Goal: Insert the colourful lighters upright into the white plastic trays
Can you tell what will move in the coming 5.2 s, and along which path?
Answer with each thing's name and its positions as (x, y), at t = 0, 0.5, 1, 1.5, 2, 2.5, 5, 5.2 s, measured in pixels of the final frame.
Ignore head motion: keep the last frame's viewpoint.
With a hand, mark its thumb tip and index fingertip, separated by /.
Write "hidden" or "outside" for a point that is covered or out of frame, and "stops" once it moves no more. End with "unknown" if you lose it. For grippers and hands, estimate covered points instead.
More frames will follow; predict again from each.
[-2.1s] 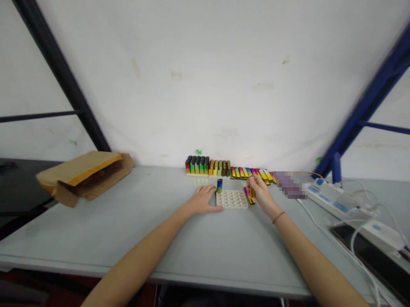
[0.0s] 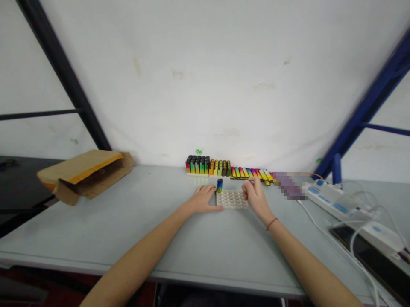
white and yellow lighter: (239, 190) (223, 192) (221, 189) stops
magenta and yellow lighter: (249, 195) (249, 195) (249, 195) (249, 195) (248, 190) (250, 186) (246, 185) (231, 191)
right hand: (247, 180)/(246, 185) (227, 191)/(224, 189) (227, 189)/(223, 185) (227, 190)/(221, 186) (244, 187)/(241, 184) (249, 187)/(247, 185) (238, 184)/(237, 184) (231, 188)/(230, 186)

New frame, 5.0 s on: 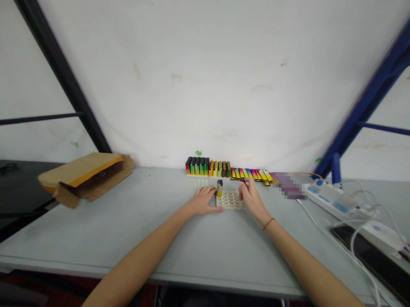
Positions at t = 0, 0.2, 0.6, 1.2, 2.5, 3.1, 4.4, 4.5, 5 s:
magenta and yellow lighter: (246, 186) (231, 192) (222, 193) stops
white and yellow lighter: hidden hidden hidden hidden (260, 187) (256, 195) (249, 196) stops
right hand: (238, 185)/(237, 185) (231, 189)/(230, 187) (224, 193)/(221, 188) (238, 187)/(236, 176) (260, 186)/(264, 187) (254, 189)/(260, 188) (253, 179)/(254, 183) (255, 176)/(255, 183) (261, 176)/(258, 188)

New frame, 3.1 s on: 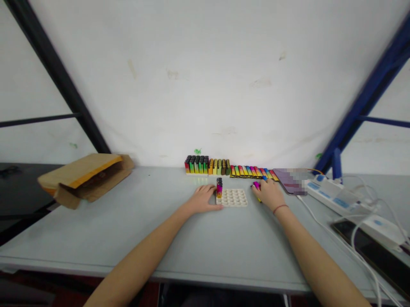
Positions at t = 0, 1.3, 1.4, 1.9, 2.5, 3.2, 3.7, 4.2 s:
blue and yellow lighter: hidden (259, 180) (259, 180) (260, 183) (259, 184) (241, 189) (228, 193) (221, 193)
right hand: (254, 186)/(260, 185) (252, 177)/(254, 180) (254, 173)/(255, 181) (261, 173)/(258, 185) (261, 173)/(257, 186) unknown

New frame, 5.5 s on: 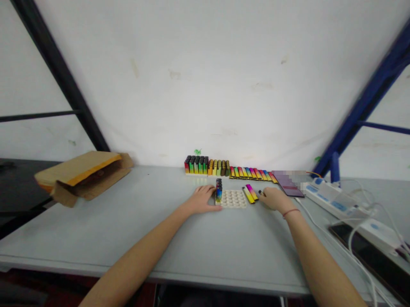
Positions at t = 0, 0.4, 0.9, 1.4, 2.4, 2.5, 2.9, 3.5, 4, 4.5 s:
white and yellow lighter: (262, 194) (249, 183) (246, 186) (251, 188) (242, 187) (237, 190) (219, 198) stops
white and yellow lighter: (249, 195) (249, 195) (249, 195) (249, 195) (249, 195) (249, 195) (249, 195) (247, 193) (247, 191) (249, 184)
right hand: (260, 194)/(263, 199) (244, 183)/(245, 186) (245, 179)/(247, 193) (252, 179)/(251, 192) (242, 181)/(239, 190) (236, 185)/(233, 185) (221, 200)/(219, 196) (231, 194)/(221, 186) (246, 191)/(251, 194) (249, 186)/(248, 187)

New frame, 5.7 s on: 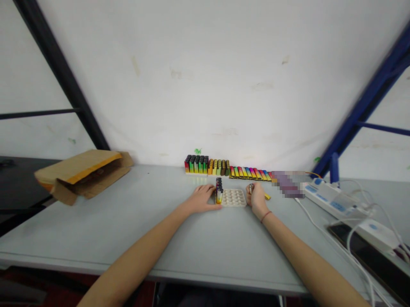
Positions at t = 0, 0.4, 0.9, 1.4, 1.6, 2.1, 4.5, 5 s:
white and yellow lighter: (250, 189) (252, 188) (252, 189) (244, 188) (241, 188) (225, 186) stops

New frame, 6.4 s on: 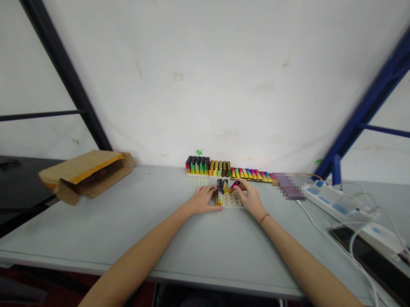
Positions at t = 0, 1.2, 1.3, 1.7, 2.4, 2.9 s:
bunch of colourful lighters: hidden (266, 176) (266, 176) (266, 182) (249, 186) (251, 189)
right hand: (235, 187)/(234, 181) (251, 180)/(255, 172) (253, 180)/(257, 171) (255, 189)/(259, 180) (246, 195)/(242, 187) (263, 189)/(259, 186)

